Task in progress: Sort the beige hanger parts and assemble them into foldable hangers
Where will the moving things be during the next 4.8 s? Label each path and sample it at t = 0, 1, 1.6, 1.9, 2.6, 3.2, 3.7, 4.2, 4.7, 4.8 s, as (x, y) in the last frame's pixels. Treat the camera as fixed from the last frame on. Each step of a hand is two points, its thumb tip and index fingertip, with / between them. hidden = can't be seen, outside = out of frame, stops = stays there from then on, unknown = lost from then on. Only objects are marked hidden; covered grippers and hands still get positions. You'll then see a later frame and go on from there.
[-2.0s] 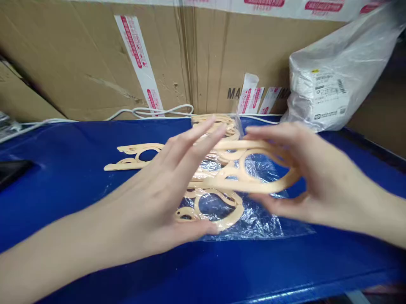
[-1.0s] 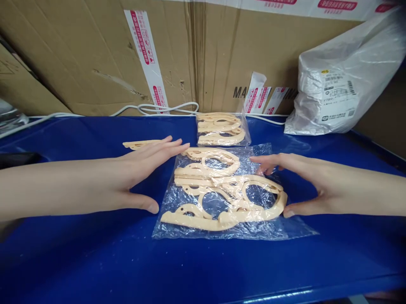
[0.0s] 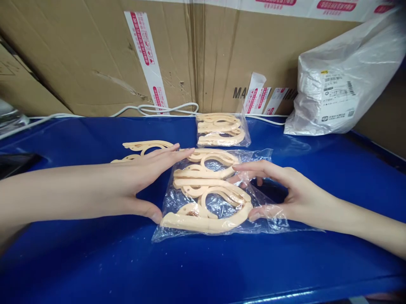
beige folding hanger: (208, 208) (210, 217) stops
beige folding hanger: (145, 149) (145, 149) (166, 131) (184, 143) (233, 173) (258, 181) (293, 178) (239, 183) (219, 183) (216, 183)
right hand: (250, 219)/(231, 170) (269, 170)/(257, 142) (273, 166)/(265, 139) (270, 173)/(258, 141) (264, 175)/(253, 152) (261, 207)/(261, 148) (308, 195)/(278, 148) (264, 207)/(246, 149) (256, 189)/(245, 147) (255, 186)/(246, 149)

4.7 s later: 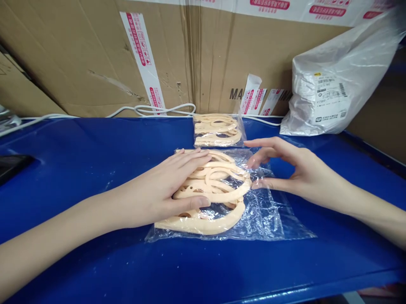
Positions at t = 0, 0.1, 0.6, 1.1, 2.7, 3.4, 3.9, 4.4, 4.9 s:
beige folding hanger: (203, 216) (203, 216) (203, 216) hidden (196, 225) (195, 225) hidden hidden hidden
beige folding hanger: (214, 182) (212, 182) (216, 183) (202, 174) (203, 185) (205, 180) hidden hidden hidden
clear plastic hanger bag: (227, 196) (227, 196) (233, 197) (254, 209) (206, 204) (202, 196) (230, 111) (220, 125) (221, 126)
left hand: (209, 204)/(219, 160) (211, 204)/(220, 159) (222, 219)/(241, 174) (288, 267)/(276, 187) (197, 223)/(163, 275) (211, 160)/(211, 148) (228, 98)/(236, 91) (209, 114)/(207, 107) (215, 144)/(218, 121)
right hand: (250, 188)/(240, 147) (249, 185)/(241, 149) (264, 159)/(259, 137) (267, 149)/(253, 141) (232, 248)/(208, 193) (241, 263)/(213, 186) (247, 141)/(228, 91) (214, 129)/(207, 109) (214, 111)/(207, 102)

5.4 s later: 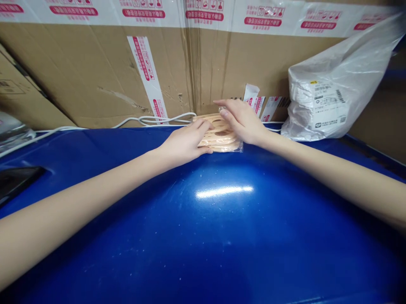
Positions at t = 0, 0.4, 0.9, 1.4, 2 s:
left hand: (211, 150)/(212, 132) (220, 191)/(219, 158) unknown
right hand: (221, 113)/(214, 105) (235, 188)/(226, 165) unknown

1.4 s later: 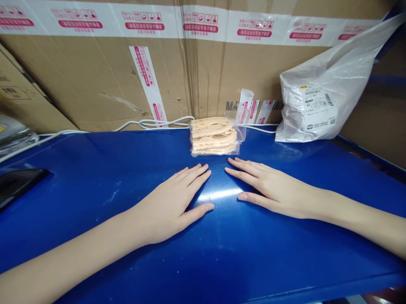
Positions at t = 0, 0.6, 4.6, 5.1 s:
clear plastic hanger bag: (215, 135) (215, 132) (313, 130) (313, 130)
clear plastic hanger bag: (215, 150) (215, 150) (205, 111) (211, 146)
left hand: (214, 207)/(212, 173) (193, 119)/(196, 122) (187, 107)/(174, 97) (185, 126)/(183, 112)
right hand: (238, 198)/(225, 169) (233, 128)/(223, 126) unknown

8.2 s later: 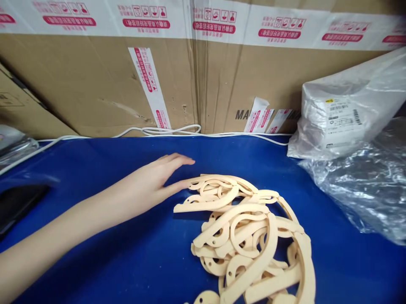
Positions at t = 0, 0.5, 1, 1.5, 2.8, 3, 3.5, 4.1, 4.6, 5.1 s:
beige folding hanger: (209, 194) (210, 194) (228, 157) (256, 135) (218, 126) (216, 127) (220, 134) (216, 140) (259, 137) (275, 140)
beige hanger hook: hidden hidden hidden hidden hidden hidden hidden (214, 130) (223, 143) (232, 142)
beige hanger end piece: hidden hidden hidden (212, 129) hidden hidden (186, 137) stops
left hand: (194, 182)/(198, 165) (194, 186)/(196, 181) (208, 137)/(205, 139) (213, 93)/(210, 115) (225, 138)/(242, 121) (216, 148)/(234, 129) (232, 134)/(230, 141) (213, 123)/(215, 130) (226, 133)/(228, 144) (239, 126)/(231, 148)

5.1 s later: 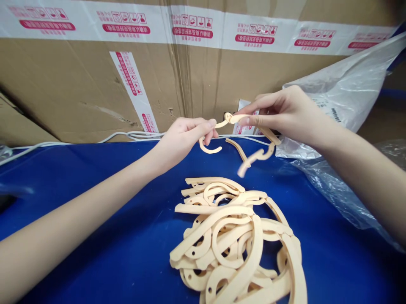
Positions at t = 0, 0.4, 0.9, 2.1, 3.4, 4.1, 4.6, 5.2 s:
beige folding hanger: (251, 135) (266, 147) (237, 131) hidden hidden hidden hidden hidden
beige folding hanger: (222, 247) (222, 247) (222, 247) (222, 247) (222, 247) (221, 248) (232, 179) (262, 148)
beige hanger hook: (208, 139) (212, 139) (205, 155) stops
beige curved hanger arm: hidden hidden hidden (249, 125) (244, 150) stops
left hand: (214, 122)/(207, 145) (210, 130)/(204, 146) (205, 124)/(205, 144) (175, 137)/(175, 143) (213, 156)/(207, 149) (202, 264)/(176, 249) (197, 144)/(196, 146) (205, 101)/(200, 125)
right hand: (239, 123)/(238, 119) (241, 127)/(242, 135) (266, 94)/(274, 87) (245, 117)/(246, 119) (232, 152)/(240, 146) (221, 223)/(224, 216) (221, 136)/(226, 146) (227, 120)/(221, 119)

